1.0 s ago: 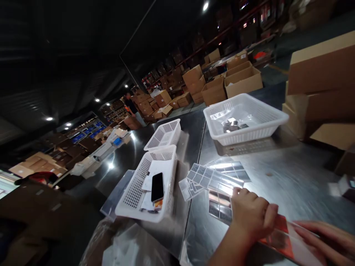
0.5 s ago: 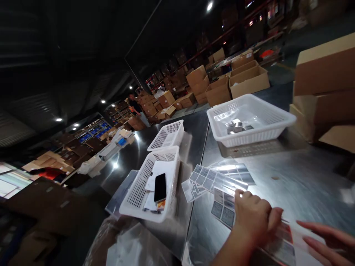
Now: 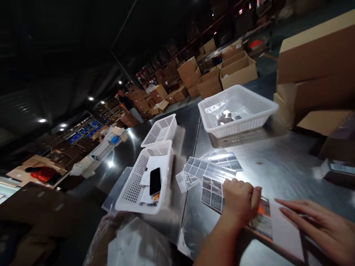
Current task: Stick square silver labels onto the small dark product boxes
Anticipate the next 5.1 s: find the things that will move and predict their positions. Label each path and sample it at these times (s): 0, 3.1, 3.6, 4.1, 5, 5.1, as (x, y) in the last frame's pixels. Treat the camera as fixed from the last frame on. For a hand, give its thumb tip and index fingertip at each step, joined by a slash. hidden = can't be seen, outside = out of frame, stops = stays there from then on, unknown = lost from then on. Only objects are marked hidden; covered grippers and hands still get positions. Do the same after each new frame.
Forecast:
sheet of square silver labels: (251, 214) (239, 211) (261, 187) (261, 194) (254, 223) (255, 223)

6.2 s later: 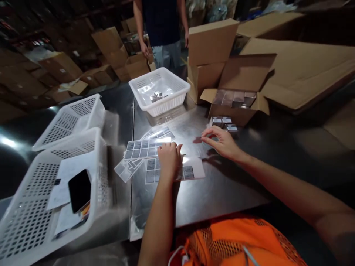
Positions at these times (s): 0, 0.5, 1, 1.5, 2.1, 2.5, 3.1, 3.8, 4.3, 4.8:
sheet of square silver labels: (176, 171) (168, 171) (165, 166) stops
small dark product box: (231, 130) (231, 130) (224, 134) (188, 145) (190, 147) (183, 144) (174, 142) (176, 144) (201, 155) (202, 155)
square silver label: (198, 140) (222, 125) (247, 109) (199, 148) (220, 133) (215, 138) (207, 147) (200, 142) (203, 153) (203, 154)
left hand: (179, 145)/(175, 149) (182, 158)/(175, 160) (196, 148)/(188, 141) (194, 154)/(183, 139) (197, 153)/(190, 139) (190, 151)/(181, 137) (182, 146)/(154, 133) (187, 151)/(177, 139) (205, 161)/(198, 147) (203, 162)/(199, 148)
right hand: (199, 137)/(201, 138) (213, 148)/(214, 131) (223, 138)/(241, 113) (196, 155)/(203, 150) (220, 136)/(219, 138) unknown

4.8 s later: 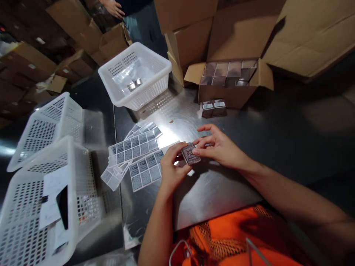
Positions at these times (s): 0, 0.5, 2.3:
small dark product box: (191, 154) (191, 154) (239, 74)
right hand: (191, 153)/(198, 132) (193, 151)/(198, 132) (231, 89)/(228, 83)

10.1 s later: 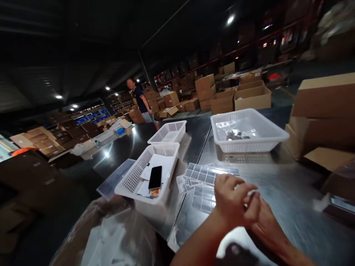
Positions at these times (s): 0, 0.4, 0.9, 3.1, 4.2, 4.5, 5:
sheet of square silver labels: (211, 202) (211, 202) (211, 202) (211, 202) (211, 202) (226, 205) (244, 223)
left hand: (254, 195)/(256, 190) (226, 180)/(225, 174) (227, 183)/(225, 178) (220, 179)/(218, 174) (198, 173)/(197, 169) (224, 189)/(224, 184) (242, 204)/(239, 205)
right hand: (242, 207)/(240, 204) (238, 206)/(238, 199) (235, 210)/(233, 201) (234, 210)/(232, 204) (229, 181)/(230, 173) (245, 211)/(242, 203) (258, 231)/(260, 209)

